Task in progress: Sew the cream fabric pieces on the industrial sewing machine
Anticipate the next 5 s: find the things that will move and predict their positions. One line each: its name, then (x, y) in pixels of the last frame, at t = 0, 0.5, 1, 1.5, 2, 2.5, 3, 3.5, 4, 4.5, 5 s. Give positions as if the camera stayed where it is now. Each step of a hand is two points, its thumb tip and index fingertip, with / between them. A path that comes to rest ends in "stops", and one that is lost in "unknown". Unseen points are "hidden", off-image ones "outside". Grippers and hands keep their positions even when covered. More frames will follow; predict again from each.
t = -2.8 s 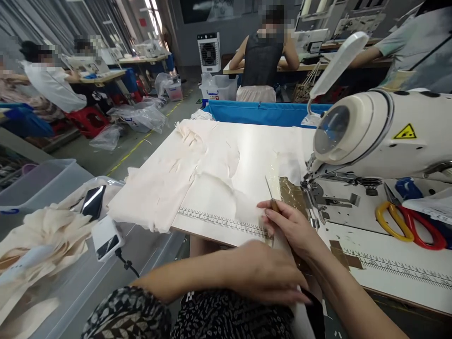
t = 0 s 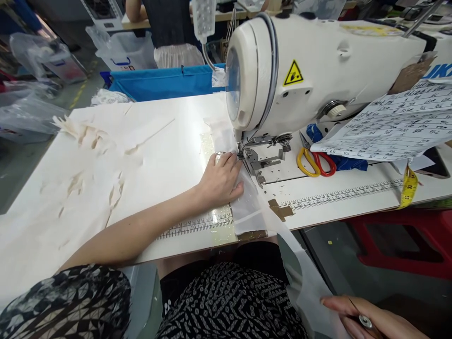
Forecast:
wooden-handled awl: hidden hidden hidden (315, 259) (293, 236) (286, 237) (300, 256) (284, 248) (283, 243) (287, 245) (313, 240)
sheer cream fabric piece: (260, 209) (257, 200) (254, 193) (253, 186) (254, 188) (254, 183) (252, 187) (254, 185) (253, 185) (251, 187) (258, 194)
left hand: (243, 181)/(241, 161) (244, 183)/(245, 171) (244, 184)/(246, 171) (244, 183)/(246, 171) (241, 178)/(244, 169) (237, 174)/(242, 166) (239, 180)/(243, 170) (237, 174)/(242, 165) (240, 180)/(245, 169) (241, 183)/(245, 172) (234, 167)/(239, 164)

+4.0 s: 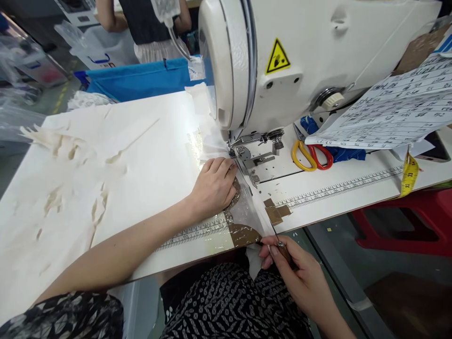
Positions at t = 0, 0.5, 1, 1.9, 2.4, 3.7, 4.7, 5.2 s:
wooden-handled awl: (281, 246) (285, 248) (312, 250) (246, 178) (242, 175) (282, 249) (274, 236) (276, 230)
sheer cream fabric piece: (245, 188) (244, 190) (247, 199) (239, 185) (235, 180) (245, 193) (245, 195) (249, 197)
left hand: (233, 181)/(237, 168) (234, 184)/(238, 171) (226, 168)/(232, 164) (233, 162)/(229, 165) (226, 163)/(227, 161) (230, 179)/(237, 168) (224, 179)/(236, 168) (228, 174)/(233, 165)
right hand: (272, 248)/(262, 244) (276, 249)/(265, 244) (280, 250)/(264, 241) (253, 187)/(247, 177) (248, 185)/(242, 174) (285, 253)/(274, 246) (270, 245)/(256, 241) (271, 235)/(262, 227)

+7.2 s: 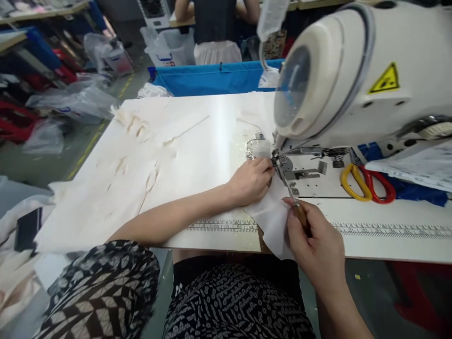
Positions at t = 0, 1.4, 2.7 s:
wooden-handled awl: (297, 207) (285, 186) (286, 194)
sheer cream fabric piece: (270, 202) (265, 191) (266, 199)
left hand: (267, 177)/(271, 173) (267, 164)/(266, 170) (261, 169)/(270, 174)
right hand: (293, 211)/(282, 201) (292, 195)/(285, 186) (292, 205)/(287, 192)

